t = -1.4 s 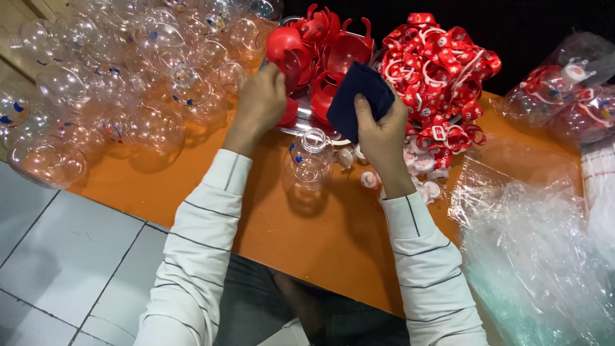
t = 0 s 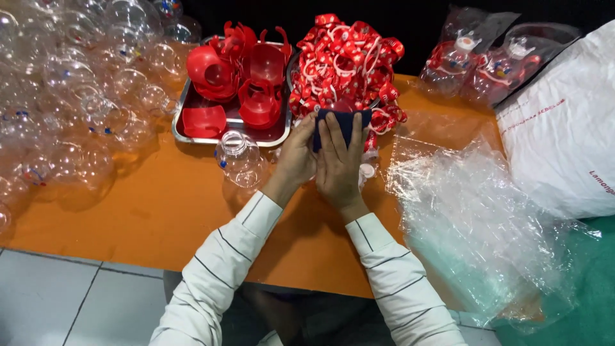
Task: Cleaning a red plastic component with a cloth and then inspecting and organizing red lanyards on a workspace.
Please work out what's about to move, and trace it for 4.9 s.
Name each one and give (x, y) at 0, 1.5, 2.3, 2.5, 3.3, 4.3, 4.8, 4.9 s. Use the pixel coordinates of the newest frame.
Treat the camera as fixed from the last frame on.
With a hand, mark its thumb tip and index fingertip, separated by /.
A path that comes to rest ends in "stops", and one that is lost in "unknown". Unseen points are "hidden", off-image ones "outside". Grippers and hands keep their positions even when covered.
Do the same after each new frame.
dark blue cloth: (341, 127) (323, 152) (345, 146) (366, 147) (334, 147) (330, 154) (322, 160) (324, 162)
red plastic helmet-shaped shell: (333, 113) (307, 140) (309, 144) (306, 139) (305, 135) (327, 170) (319, 158) (319, 156)
left hand: (317, 115)/(324, 115) (277, 122)/(299, 118) (284, 125)/(305, 118) (276, 121)/(305, 118) (293, 107)/(317, 117) (329, 128)/(344, 140) (323, 123)/(339, 136) (322, 124)/(337, 136)
right hand: (321, 149)/(319, 121) (312, 159)/(312, 153) (354, 147)/(348, 123) (385, 147)/(385, 122) (350, 143)/(331, 133) (333, 151)/(335, 142) (329, 164)/(319, 162) (324, 172)/(317, 170)

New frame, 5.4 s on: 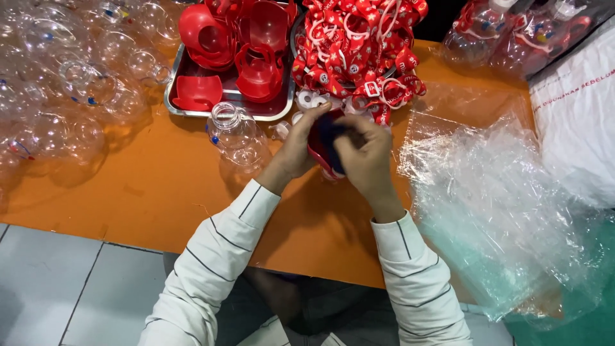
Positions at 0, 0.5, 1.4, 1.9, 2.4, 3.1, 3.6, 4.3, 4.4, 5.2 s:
dark blue cloth: (332, 140) (324, 161) (327, 154) (352, 127) (364, 117) (388, 112) (314, 126) (354, 108) stops
red plastic helmet-shaped shell: (324, 143) (327, 144) (328, 142) (329, 148) (339, 124) (359, 132) (335, 101) (340, 123) (340, 123) (343, 116)
left hand: (325, 110)/(342, 119) (331, 103)/(351, 124) (331, 101)/(349, 121) (331, 101)/(343, 120) (315, 97)/(334, 123) (350, 128)/(368, 126) (328, 105)/(346, 105) (337, 104)/(360, 105) (337, 106)/(360, 107) (337, 100)/(361, 103)
right hand: (340, 136)/(331, 124) (321, 156)/(316, 148) (324, 158)/(318, 154) (362, 121)/(353, 102) (361, 121)/(369, 119) (393, 121)/(398, 101) (309, 144)/(311, 128) (358, 122)/(363, 82) (356, 123)/(360, 85) (353, 126)/(373, 90)

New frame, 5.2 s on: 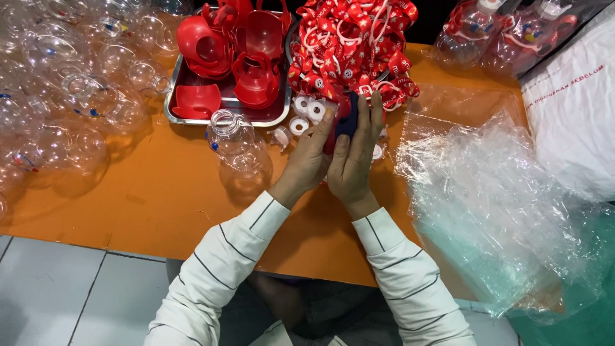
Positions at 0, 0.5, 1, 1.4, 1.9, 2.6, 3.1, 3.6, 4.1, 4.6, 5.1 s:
dark blue cloth: (348, 118) (338, 131) (345, 131) (333, 138) (388, 120) (330, 124) (329, 125) (356, 122) (360, 136) (317, 154) (355, 128)
red plastic helmet-shaped shell: (336, 123) (324, 136) (325, 141) (323, 135) (328, 133) (326, 131) (328, 130) (331, 123) (344, 114) (322, 127) (325, 139)
left hand: (330, 107)/(354, 109) (307, 113)/(320, 124) (319, 117)/(327, 127) (310, 83)/(321, 112) (301, 84)/(313, 115) (310, 113)/(333, 108) (284, 103)/(337, 81) (300, 103)/(324, 87) (316, 103)/(328, 92) (309, 110)/(323, 106) (321, 102)/(341, 98)
right hand: (346, 132)/(364, 96) (343, 133)/(333, 123) (356, 129)/(358, 97) (335, 142)/(333, 133) (396, 124)/(392, 94) (326, 134)/(325, 102) (319, 138)/(318, 106) (350, 134)/(370, 105) (361, 138)/(357, 119) (313, 145)/(311, 140) (355, 122)/(368, 112)

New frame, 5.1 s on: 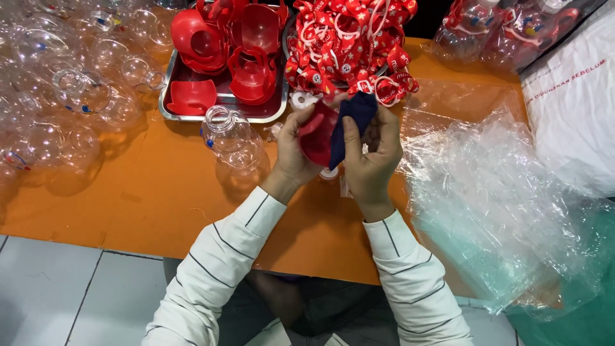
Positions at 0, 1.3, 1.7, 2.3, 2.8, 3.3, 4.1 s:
dark blue cloth: (353, 123) (328, 148) (344, 125) (326, 143) (366, 119) (328, 147) (297, 147)
red plastic helmet-shaped shell: (322, 135) (322, 143) (331, 158) (319, 145) (324, 140) (321, 145) (313, 129)
left hand: (318, 97)/(339, 93) (319, 116)/(337, 119) (332, 124)/(345, 130) (317, 116)/(332, 123) (315, 113)/(337, 117) (316, 116)/(332, 122) (289, 105)/(301, 117)
right hand: (353, 118)/(366, 107) (327, 143)/(324, 134) (341, 123)/(347, 124) (341, 143)/(329, 131) (367, 111)/(365, 110) (324, 147)/(314, 129) (293, 173)/(286, 144)

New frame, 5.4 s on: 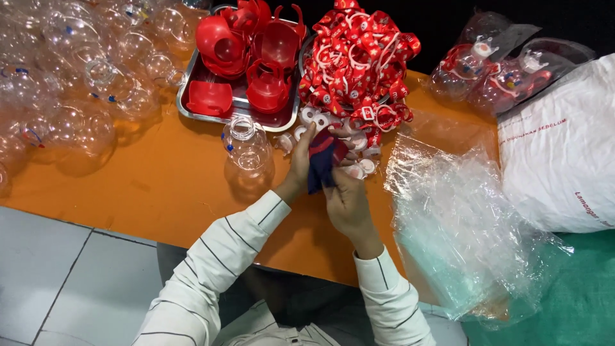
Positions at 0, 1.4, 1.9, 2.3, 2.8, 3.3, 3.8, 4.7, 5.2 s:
dark blue cloth: (321, 165) (333, 175) (352, 148) (334, 170) (333, 166) (345, 166) (358, 138) (368, 136) (375, 146)
red plastic helmet-shaped shell: (328, 147) (337, 153) (338, 157) (335, 148) (333, 153) (332, 148) (341, 142) (351, 133) (363, 130)
left hand: (319, 122)/(342, 134) (329, 128)/(348, 137) (325, 129)/(339, 137) (324, 121)/(345, 136) (327, 123)/(344, 143) (318, 121)/(339, 139) (338, 131)/(349, 126) (352, 154)/(359, 161) (359, 156)/(353, 160)
right hand: (331, 180)/(321, 192) (329, 178)/(324, 172) (344, 143)/(349, 135) (324, 170)/(320, 166) (337, 166)/(335, 160) (331, 180)/(333, 169) (366, 155)/(366, 118) (366, 146)/(366, 120) (374, 149)/(377, 123)

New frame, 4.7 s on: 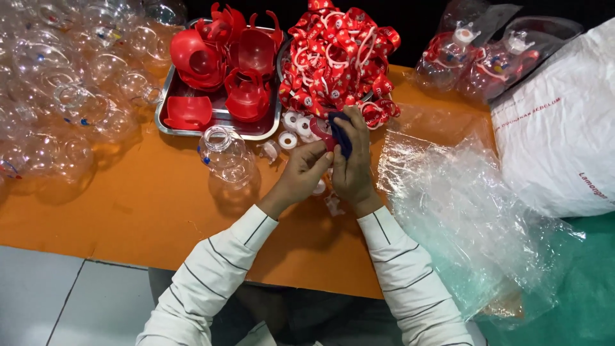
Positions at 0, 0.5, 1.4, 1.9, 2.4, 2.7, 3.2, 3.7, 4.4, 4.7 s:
dark blue cloth: (340, 133) (347, 143) (347, 146) (355, 141) (343, 139) (325, 144) (328, 140) (346, 148) (313, 166) (336, 152)
red plastic helmet-shaped shell: (325, 132) (335, 128) (328, 150) (331, 155) (327, 144) (319, 149) (322, 148) (320, 142) (303, 149) (312, 154)
left hand: (329, 154)/(337, 160) (336, 155)/(331, 160) (314, 135)/(320, 155) (315, 135)/(321, 158) (315, 135)/(326, 151) (304, 125)/(311, 138) (310, 126)/(319, 135) (294, 126)/(304, 126) (291, 131)/(305, 132) (308, 134)/(317, 133)
right hand: (340, 144)/(337, 116) (346, 145)/(347, 118) (346, 156)/(338, 147) (365, 142)/(348, 135) (348, 152)/(345, 125) (302, 168)/(305, 133) (309, 162)/(307, 131) (336, 149)/(340, 128) (308, 169)/(307, 166) (340, 142)/(332, 133)

